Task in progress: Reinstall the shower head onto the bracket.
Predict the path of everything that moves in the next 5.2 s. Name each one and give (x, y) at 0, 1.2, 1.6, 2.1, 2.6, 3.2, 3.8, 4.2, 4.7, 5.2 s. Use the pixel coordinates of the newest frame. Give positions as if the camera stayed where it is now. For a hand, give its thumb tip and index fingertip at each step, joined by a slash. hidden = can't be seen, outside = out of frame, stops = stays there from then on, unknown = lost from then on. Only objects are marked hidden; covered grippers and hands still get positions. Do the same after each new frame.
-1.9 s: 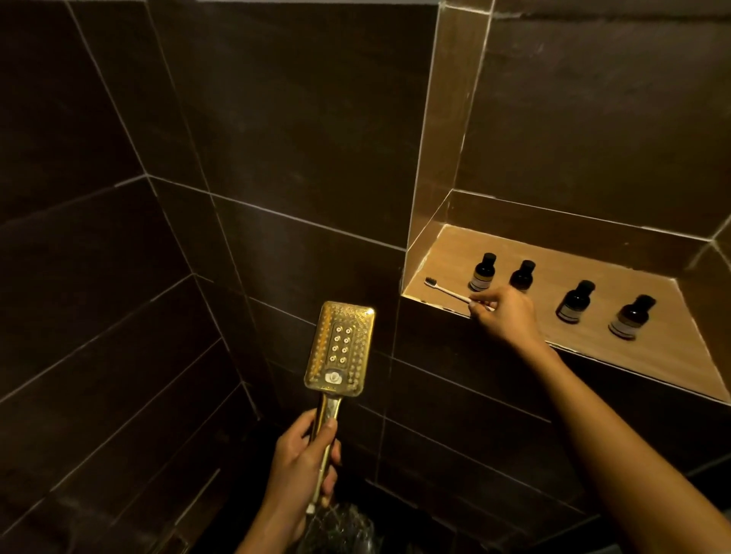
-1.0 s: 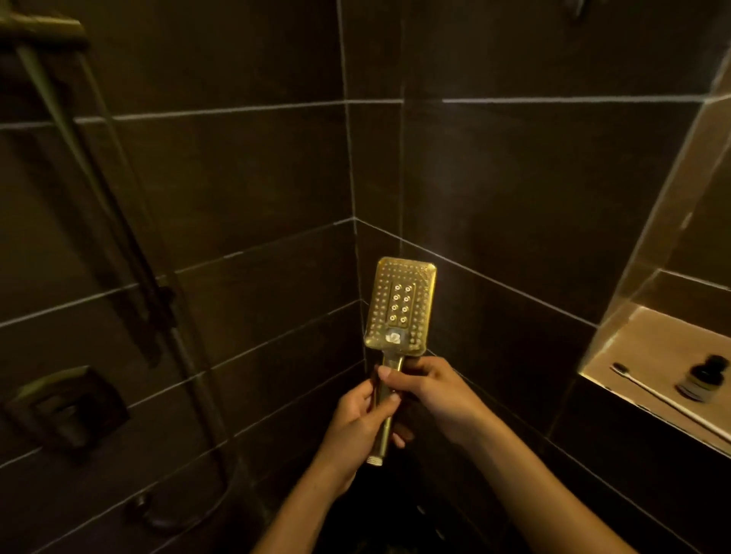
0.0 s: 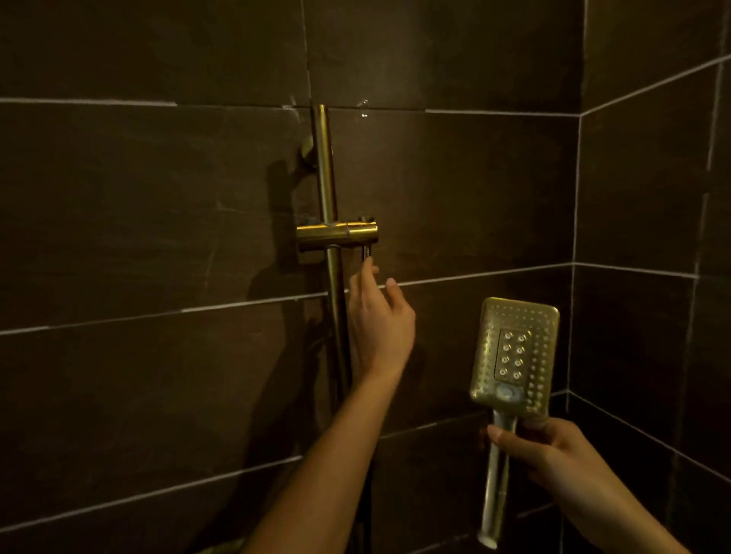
rectangular metal shower head: (511, 375) (545, 410) (568, 546) outside outside outside outside outside outside outside
flexible metal shower hose: (367, 254) (422, 459) outside outside outside outside outside outside outside outside
left hand: (388, 279)/(365, 255) (429, 333)/(440, 341) (431, 536)/(439, 548) outside outside outside outside outside outside outside
right hand: (489, 433)/(481, 422) (533, 466)/(518, 467) outside outside outside outside outside outside outside outside

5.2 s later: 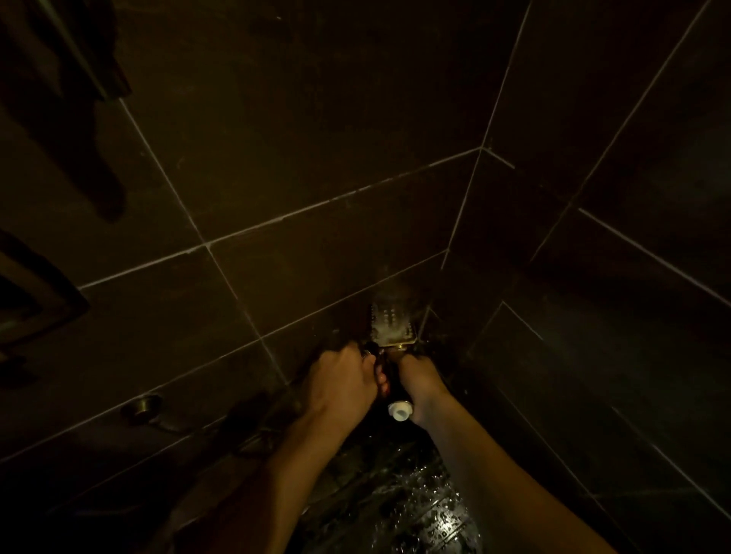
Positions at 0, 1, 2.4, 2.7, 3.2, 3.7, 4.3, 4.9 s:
rectangular metal shower head: (393, 331) (381, 330) (388, 327) (389, 325) (402, 326) (393, 323) (350, 275) (302, 251)
flexible metal shower hose: (223, 443) (206, 445) (225, 451) (206, 439) (214, 439) (206, 455) (172, 485) (66, 533)
left hand: (372, 354)/(363, 362) (356, 334)/(348, 338) (362, 342)/(353, 351) (374, 330)/(364, 341) (377, 339)/(370, 348) (356, 337)/(349, 346) (142, 360)/(136, 383) (26, 340)/(35, 352)
right hand: (387, 359)/(374, 365) (382, 360)/(370, 368) (386, 359)/(372, 365) (384, 357)/(373, 365) (396, 355)/(383, 360) (390, 354)/(375, 364) (374, 323)/(382, 299) (324, 321)/(345, 285)

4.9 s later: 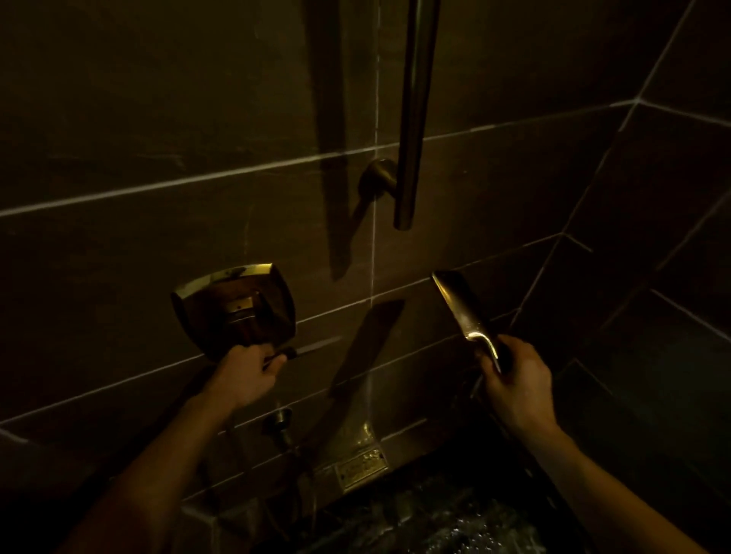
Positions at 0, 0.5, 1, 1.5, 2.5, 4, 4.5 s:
rectangular metal shower head: (464, 312) (522, 285) (682, 230) outside outside outside outside
flexible metal shower hose: (306, 491) (239, 455) (404, 494) outside outside outside outside
left hand: (279, 356)/(277, 365) (296, 361)/(295, 373) (459, 382)/(463, 394) outside outside outside outside
right hand: (483, 361)/(494, 338) (520, 329)/(512, 321) (652, 282)/(636, 269) outside outside outside outside

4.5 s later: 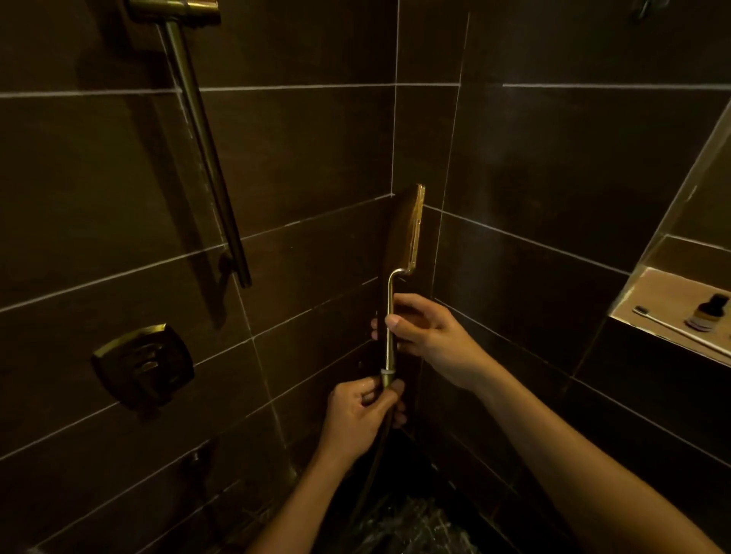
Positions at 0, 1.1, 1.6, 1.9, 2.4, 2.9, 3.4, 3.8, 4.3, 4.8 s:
rectangular metal shower head: (402, 249) (369, 256) (404, 255) (398, 253) (376, 250) (388, 245) (393, 258) (397, 258) (392, 263) (351, 264)
flexible metal shower hose: (375, 468) (379, 475) (370, 482) (378, 478) (374, 479) (384, 472) (374, 482) (367, 486) stops
left hand: (397, 387)/(402, 396) (402, 394)/(408, 399) (404, 390)/(409, 399) (399, 395)/(406, 402) (398, 394)/(402, 406) (406, 399)/(408, 409) (399, 404)/(402, 409) (393, 401)/(398, 409) (390, 410)/(395, 423) (381, 409)/(388, 420)
right hand: (389, 321)/(380, 302) (380, 338)/(379, 316) (375, 338)/(389, 318) (391, 324)/(375, 311) (388, 325)/(376, 317) (391, 318)/(366, 315) (387, 337)/(378, 318) (379, 327)/(371, 324) (368, 341)/(370, 326) (369, 341)/(357, 319)

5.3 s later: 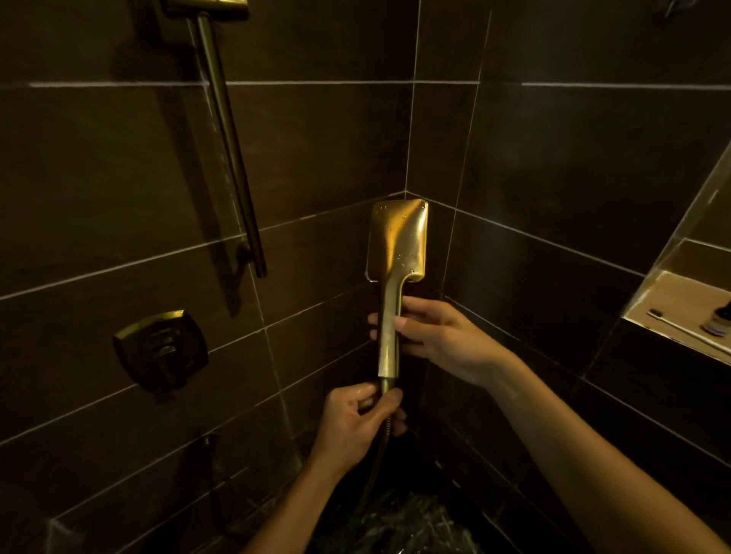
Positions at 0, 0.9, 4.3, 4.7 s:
rectangular metal shower head: (396, 258) (416, 253) (434, 357) (439, 361)
flexible metal shower hose: (375, 471) (373, 474) (326, 459) (326, 462)
right hand: (395, 322)/(378, 314) (385, 330)/(386, 319) (424, 380)/(427, 384) (425, 385)/(428, 391)

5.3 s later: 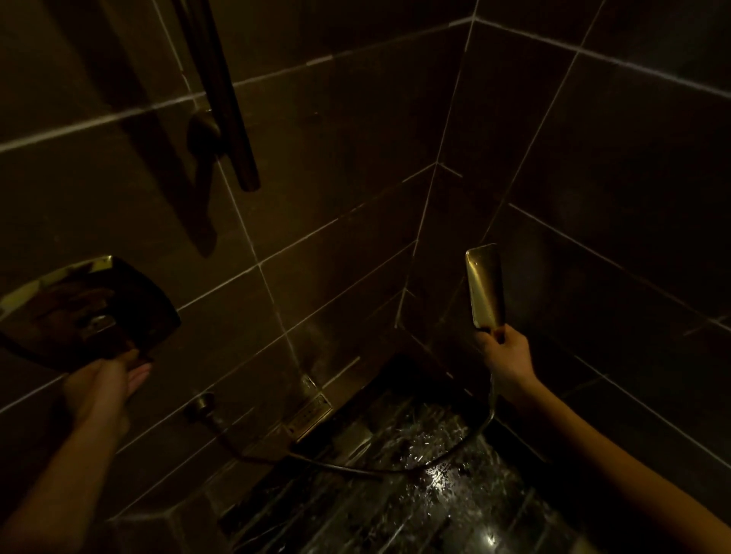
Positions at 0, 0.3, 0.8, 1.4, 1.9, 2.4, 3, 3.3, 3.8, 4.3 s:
rectangular metal shower head: (487, 297) (469, 277) (373, 137) outside outside hidden hidden hidden hidden hidden
flexible metal shower hose: (360, 471) (350, 452) (370, 363) (372, 274) (390, 157) outside outside hidden outside outside
left hand: (129, 366)/(128, 353) (152, 379)/(152, 371) (359, 309)/(352, 293) (387, 174)/(381, 143) outside unknown
right hand: (476, 331)/(476, 332) (455, 309)/(448, 304) (353, 195)/(334, 202) (352, 74)/(339, 62) outside unknown

